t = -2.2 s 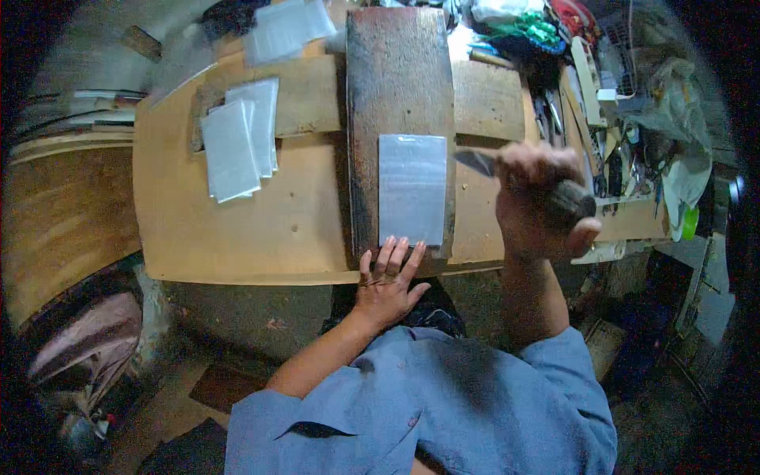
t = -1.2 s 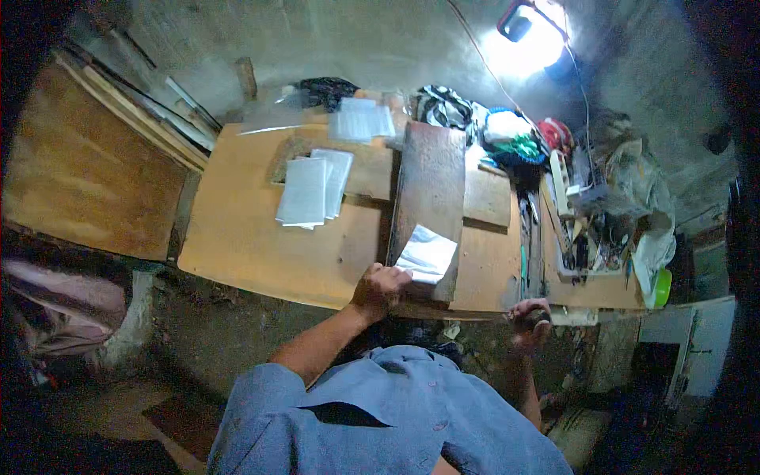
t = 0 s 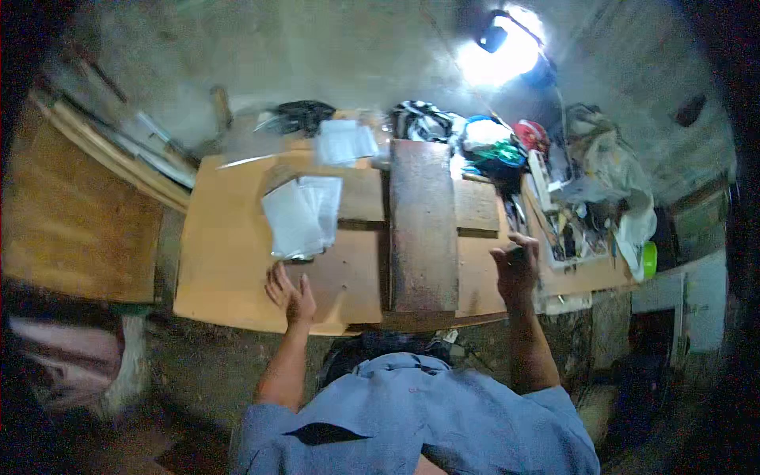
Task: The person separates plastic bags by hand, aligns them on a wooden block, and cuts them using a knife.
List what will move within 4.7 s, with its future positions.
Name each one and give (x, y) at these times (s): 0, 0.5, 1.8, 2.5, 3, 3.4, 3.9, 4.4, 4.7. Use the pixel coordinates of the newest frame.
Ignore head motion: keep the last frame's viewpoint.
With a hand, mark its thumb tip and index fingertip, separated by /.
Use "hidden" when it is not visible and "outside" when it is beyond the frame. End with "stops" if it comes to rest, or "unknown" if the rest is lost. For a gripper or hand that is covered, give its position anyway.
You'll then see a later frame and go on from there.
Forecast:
wooden-handled knife: (513, 243) (472, 237) hidden hidden hidden (469, 242) stops
bundle of long clear plastic bags: (346, 145) (346, 145) (340, 148) (346, 146) (415, 186) (476, 264) (439, 301) (443, 306) (429, 300)
left hand: (306, 276)/(280, 262) (305, 274)/(279, 260) (307, 270)/(277, 255) (307, 269)/(278, 254) (301, 273)/(278, 260) (413, 310)/(413, 312) (442, 297)/(442, 288) (452, 304)/(448, 292) (432, 293)/(437, 281)
right hand: (490, 249)/(512, 236) (470, 263)/(472, 248) (362, 148)/(365, 138) (362, 148)/(366, 142) (434, 199)/(433, 188) (478, 275)/(480, 262) (471, 330)/(460, 320) (490, 294)/(476, 284) (517, 292)/(506, 277)

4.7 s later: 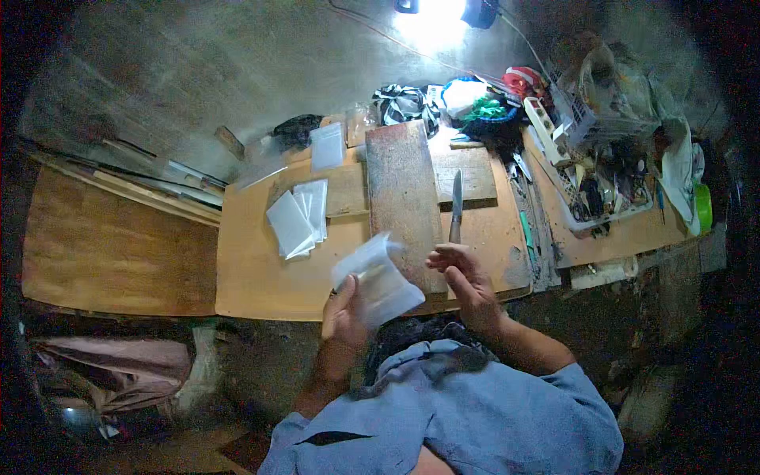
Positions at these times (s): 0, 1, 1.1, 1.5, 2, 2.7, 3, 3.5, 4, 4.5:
bundle of long clear plastic bags: (378, 281) (395, 276) (404, 280) (396, 283) (385, 283) (363, 272) (357, 280) (352, 281) (353, 283) (369, 286)
left hand: (349, 274)/(366, 262) (347, 272)/(378, 275) (351, 279)/(374, 288) (361, 285)/(386, 276) (364, 273)/(380, 270) (286, 279)/(302, 266) (280, 281)/(298, 260) (279, 289)/(294, 269) (291, 290)/(277, 281) (294, 305)/(282, 297)
right hand: (449, 269)/(438, 251) (404, 278)/(407, 270) (413, 269)/(417, 262) (420, 271)/(418, 268) (406, 294)/(412, 269) (414, 283)/(416, 260) (409, 292)/(405, 266) (406, 291)/(402, 285) (450, 280)/(451, 278) (481, 276)/(484, 270)

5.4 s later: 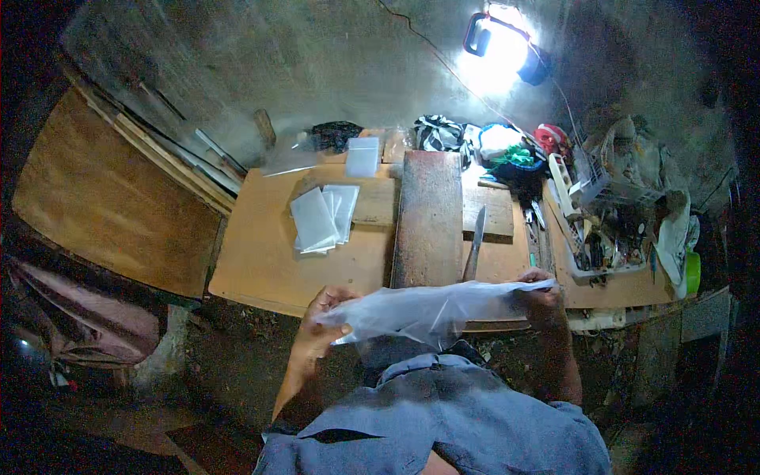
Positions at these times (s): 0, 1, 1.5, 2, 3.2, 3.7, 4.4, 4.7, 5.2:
bundle of long clear plastic bags: (431, 309) (429, 294) (426, 291) (430, 295) (412, 256) (402, 262) (406, 281) (404, 281) (402, 289)
left hand: (349, 327)/(349, 296) (378, 295)/(371, 284) (348, 287)/(349, 282) (358, 301)/(360, 292) (403, 249)/(406, 237) (400, 258)/(399, 252) (406, 280)/(399, 263) (397, 277)/(398, 267) (386, 287)/(393, 278)
right hand: (518, 289)/(518, 284) (488, 299)/(487, 299) (496, 288)/(499, 289) (521, 288)/(508, 282) (429, 244)/(431, 236) (424, 252)/(429, 234) (436, 245)/(436, 243) (439, 248)/(439, 252) (449, 244)/(440, 265)

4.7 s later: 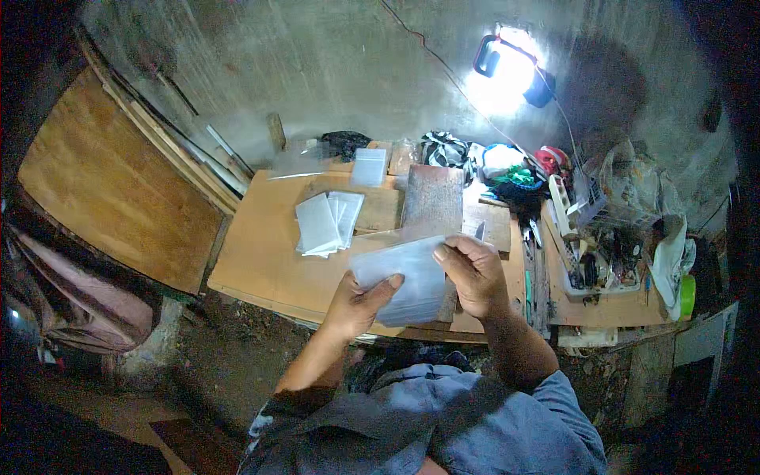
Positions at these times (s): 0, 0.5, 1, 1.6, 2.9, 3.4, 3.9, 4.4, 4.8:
bundle of long clear plastic bags: (404, 280) (402, 287) (403, 296) (389, 292) (400, 279) (395, 274) (384, 271) (355, 261) (370, 261)
left hand: (398, 276)/(399, 268) (387, 284)/(393, 277) (386, 298)/(389, 294) (370, 295)/(377, 291) (382, 272)/(388, 267) (385, 271)/(390, 264) (375, 264)/(379, 257) (282, 239)/(295, 230) (291, 243)/(301, 238)
right hand: (438, 251)/(438, 255) (448, 247)/(439, 266) (438, 261)/(433, 263) (472, 233)/(460, 234) (423, 240)/(430, 231) (415, 249)/(431, 229) (398, 280)/(406, 254) (441, 299)/(448, 282) (463, 289)/(459, 280)

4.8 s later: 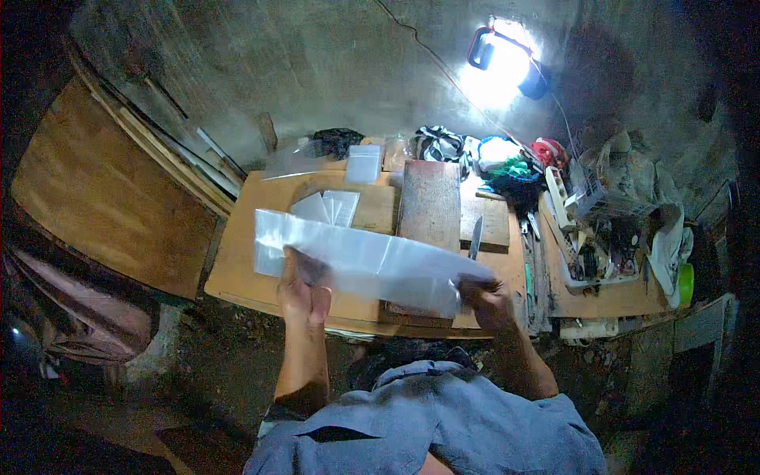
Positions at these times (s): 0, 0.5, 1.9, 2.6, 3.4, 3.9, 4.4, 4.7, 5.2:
bundle of long clear plastic bags: (370, 264) (424, 311) (416, 272) (401, 270) (398, 267) (397, 267) (393, 269) (391, 274) (394, 278)
left hand: (289, 249)/(299, 243) (335, 305)/(331, 296) (401, 257)/(404, 246) (392, 258)/(389, 256) (379, 260)/(378, 268) (377, 263)/(380, 264) (372, 269)/(374, 269) (366, 268)/(367, 270) (369, 283)/(369, 270)
right hand: (466, 287)/(461, 278) (524, 292)/(518, 291) (437, 247)/(434, 242) (435, 249)/(430, 251) (434, 253)/(433, 253) (435, 252)/(432, 255) (433, 254)/(433, 256) (437, 254)/(434, 257) (433, 260)/(433, 260)

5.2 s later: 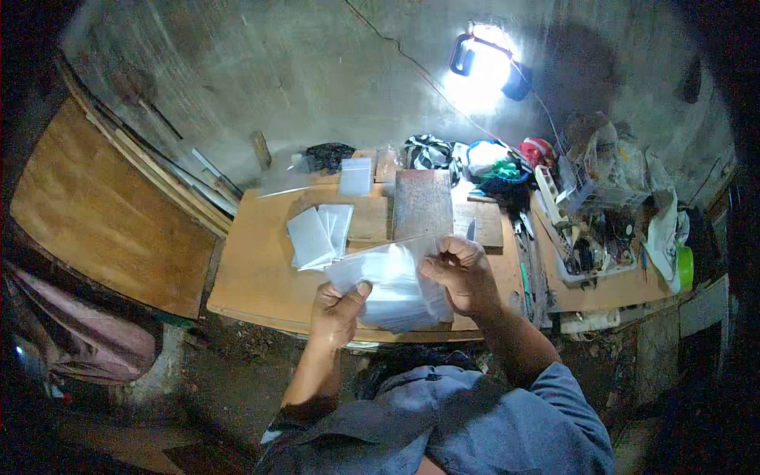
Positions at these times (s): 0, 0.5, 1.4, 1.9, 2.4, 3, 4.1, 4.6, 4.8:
bundle of long clear plastic bags: (387, 281) (389, 284) (390, 278) (387, 275) (383, 270) (355, 269) (394, 274) (349, 278) (348, 281)
left hand: (364, 288)/(364, 276) (366, 284)/(366, 283) (364, 287)/(363, 278) (360, 283)/(354, 273) (348, 276)/(348, 274) (318, 265)/(317, 260) (394, 284)/(396, 269) (293, 264)/(304, 251) (272, 263)/(283, 250)
right hand: (423, 262)/(423, 262) (423, 268)/(425, 267) (428, 254)/(430, 256) (433, 250)/(428, 249) (447, 234)/(439, 230) (462, 238)/(456, 237) (401, 259)/(425, 235) (419, 307)/(422, 279) (442, 296)/(449, 272)

